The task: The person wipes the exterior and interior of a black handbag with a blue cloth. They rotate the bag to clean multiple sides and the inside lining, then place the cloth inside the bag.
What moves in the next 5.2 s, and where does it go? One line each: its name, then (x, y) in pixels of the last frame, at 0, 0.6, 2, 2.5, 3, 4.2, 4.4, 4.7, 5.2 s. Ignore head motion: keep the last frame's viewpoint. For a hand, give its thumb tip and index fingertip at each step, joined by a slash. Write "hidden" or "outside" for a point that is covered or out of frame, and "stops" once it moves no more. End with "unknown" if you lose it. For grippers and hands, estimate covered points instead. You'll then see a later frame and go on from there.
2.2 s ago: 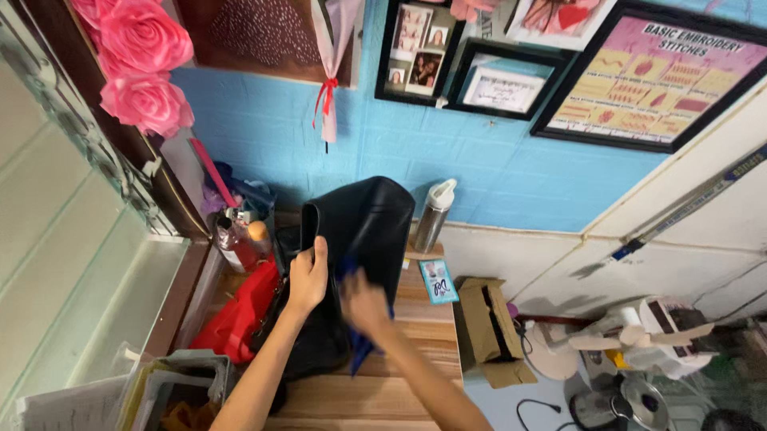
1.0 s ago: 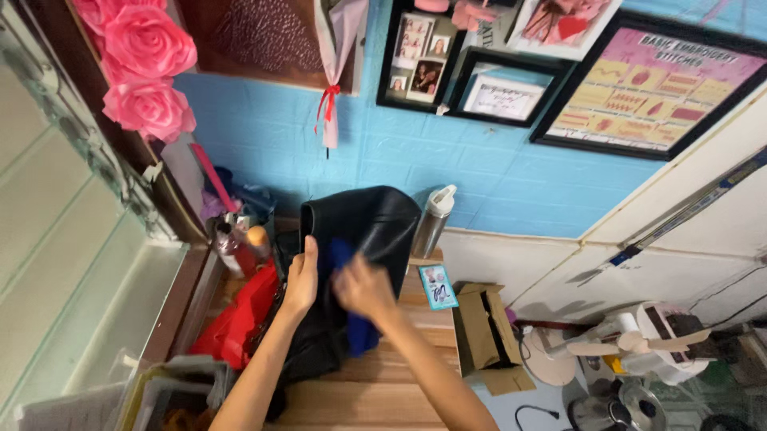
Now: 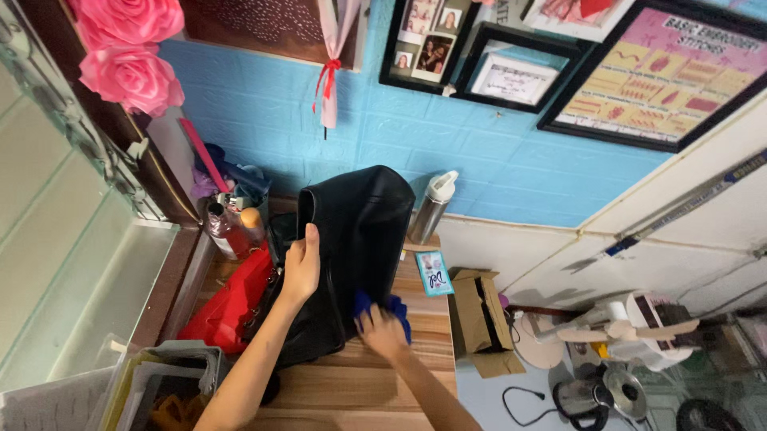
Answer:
large black leather handbag: (343, 257) (353, 255) (345, 254) (354, 258) (371, 285) (366, 287) (367, 287) (366, 277) (372, 282)
blue cleaning cloth: (383, 312) (384, 295) (386, 304) (384, 279) (398, 238) (422, 250) (425, 262) (425, 353) (403, 303)
left hand: (311, 226)/(309, 263) (335, 218)/(334, 244) (335, 295)/(330, 279) (352, 305)/(336, 281) (352, 256)/(345, 265) (368, 218)/(333, 209) (365, 205)/(348, 204) (352, 197)/(338, 203) (345, 253)/(348, 225)
right hand: (359, 315)/(367, 309) (347, 293)/(359, 280) (382, 276)/(388, 279) (363, 264)/(369, 249) (386, 243)/(398, 228) (381, 238)/(379, 228) (375, 239)/(376, 236) (380, 377)/(378, 370) (384, 289)/(405, 250)

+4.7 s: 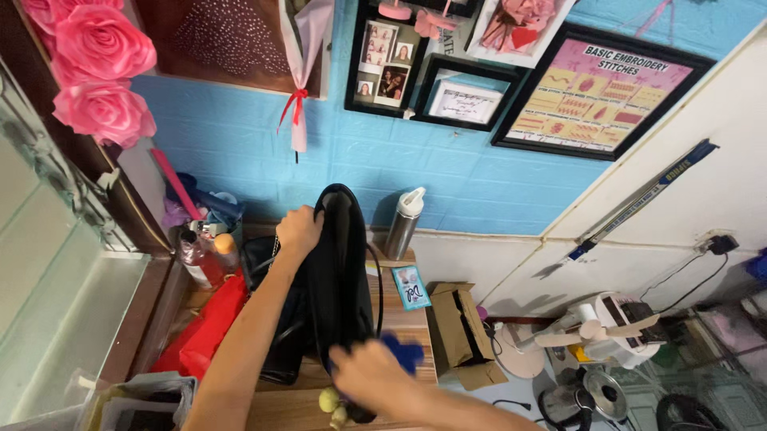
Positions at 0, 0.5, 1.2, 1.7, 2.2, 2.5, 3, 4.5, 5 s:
large black leather handbag: (342, 287) (348, 292) (351, 281) (338, 285) (336, 284) (345, 280) (347, 272) (339, 283) (336, 290)
blue cleaning cloth: (401, 354) (378, 309) (407, 327) (405, 332) (375, 316) (371, 326) (358, 340) (340, 305) (353, 288)
left hand: (324, 212)/(311, 218) (320, 266)/(321, 239) (318, 240)/(324, 228) (291, 225)/(290, 221) (303, 217)/(307, 223) (303, 221)/(307, 222) (319, 284)/(302, 276) (308, 271)/(313, 271) (306, 276)/(309, 279)
right hand: (360, 381)/(358, 375) (359, 297)/(377, 257) (393, 294)/(403, 264) (392, 297)/(403, 274) (341, 298)/(358, 257) (335, 339)/(333, 303) (311, 347)/(294, 329) (319, 318)/(322, 289) (328, 291)/(327, 268)

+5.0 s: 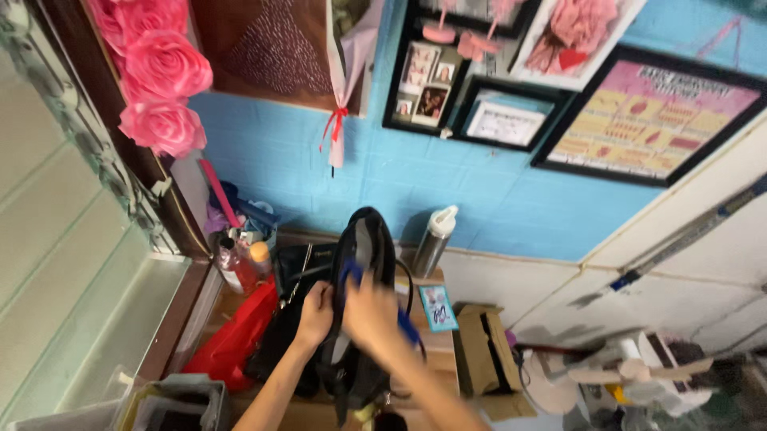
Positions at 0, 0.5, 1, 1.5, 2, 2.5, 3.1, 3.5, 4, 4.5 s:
blue cleaning cloth: (378, 305) (362, 279) (373, 324) (368, 276) (371, 274) (371, 277) (373, 289) (364, 335) (374, 284) (368, 310)
left hand: (332, 289)/(334, 292) (333, 280)/(327, 281) (351, 239)/(336, 209) (338, 232)/(339, 235) (339, 232)/(341, 239) (336, 235)/(338, 236) (333, 244)/(329, 238) (344, 263)/(335, 239) (339, 261)/(341, 235) (337, 263)/(339, 237)
right hand: (353, 307)/(352, 283) (353, 289)/(357, 266) (359, 313)/(364, 287) (357, 257)/(354, 234) (362, 258)/(352, 237) (358, 250)/(356, 231) (361, 258)/(357, 245) (370, 343)/(357, 328) (359, 264)/(357, 246) (358, 298)/(355, 278)

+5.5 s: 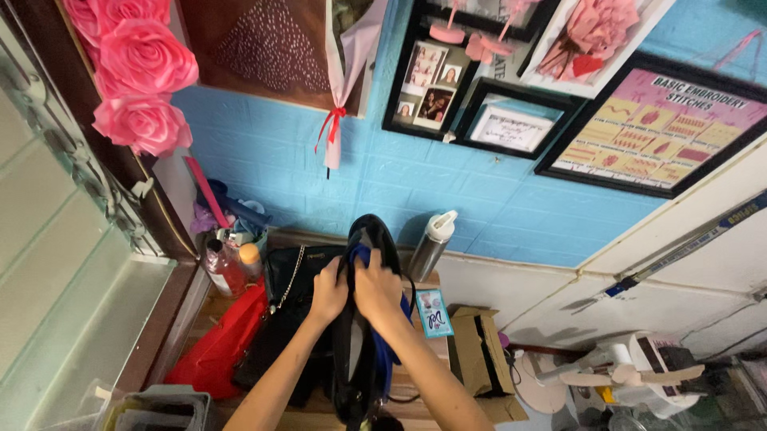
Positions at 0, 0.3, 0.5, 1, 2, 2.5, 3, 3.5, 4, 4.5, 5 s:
blue cleaning cloth: (375, 305) (371, 332) (373, 311) (368, 323) (375, 318) (372, 306) (359, 321) (359, 327) (358, 326) (360, 310) (364, 306)
left hand: (344, 268)/(346, 259) (339, 257)/(347, 256) (342, 257)/(350, 264) (336, 258)/(343, 253) (335, 254)/(337, 251) (334, 257)/(342, 252) (325, 257)/(342, 261) (326, 259)/(343, 260) (329, 261)/(328, 261) (321, 260)/(315, 259) (325, 267)/(330, 264)
right hand: (363, 286)/(361, 266) (358, 327)/(355, 300) (362, 279)/(362, 257) (354, 303)/(354, 278) (349, 314)/(351, 295) (350, 270)/(351, 254) (339, 292)/(338, 269) (341, 308)/(336, 285) (333, 318)/(338, 293) (338, 305)/(343, 279) (344, 279)/(346, 256)

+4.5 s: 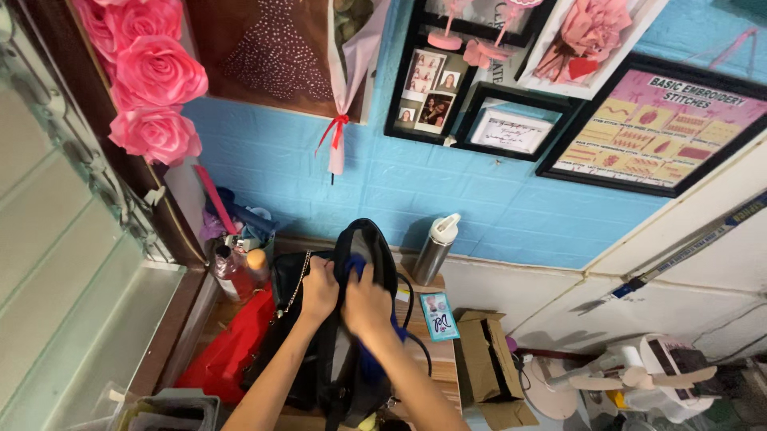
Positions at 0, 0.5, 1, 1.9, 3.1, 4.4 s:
blue cleaning cloth: (369, 314) (372, 310) (369, 314) (377, 368) (377, 385) (369, 388)
left hand: (331, 266)/(325, 264) (335, 272)/(339, 270) (333, 278)/(332, 266) (343, 300)/(348, 279) (339, 301)/(348, 284) (335, 299)/(348, 283)
right hand: (347, 308)/(352, 283) (353, 283)/(355, 261) (348, 283)/(354, 259) (363, 371)/(359, 350) (363, 380)/(358, 368) (351, 375)/(354, 348)

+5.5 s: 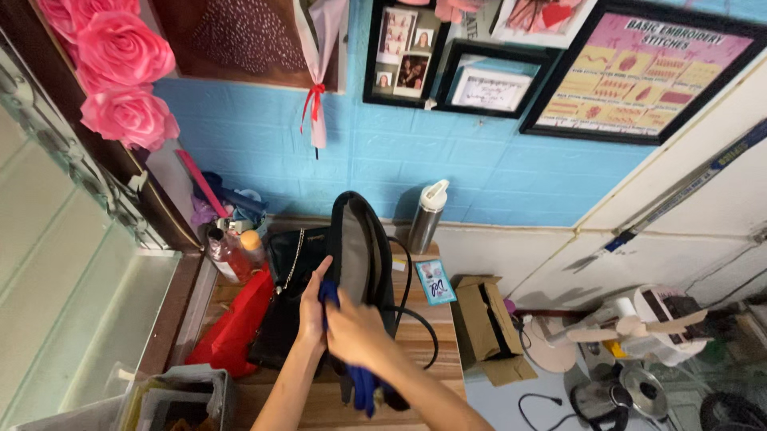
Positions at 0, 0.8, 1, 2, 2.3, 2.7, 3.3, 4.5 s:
blue cleaning cloth: (354, 353) (359, 342) (355, 349) (363, 348) (358, 340) (352, 336) (365, 341) (364, 344)
left hand: (316, 273)/(334, 257) (317, 271)/(329, 256) (314, 274)/(328, 259) (323, 274)/(332, 258) (320, 275)/(328, 260) (314, 274)/(322, 257) (325, 281)/(326, 264) (329, 276)/(318, 264)
right hand: (335, 335)/(336, 312) (338, 309)/(343, 289) (338, 336)/(341, 318) (337, 326)/(340, 299) (333, 300)/(334, 275) (329, 325)/(328, 297) (341, 323)/(339, 297) (340, 330)/(343, 319)

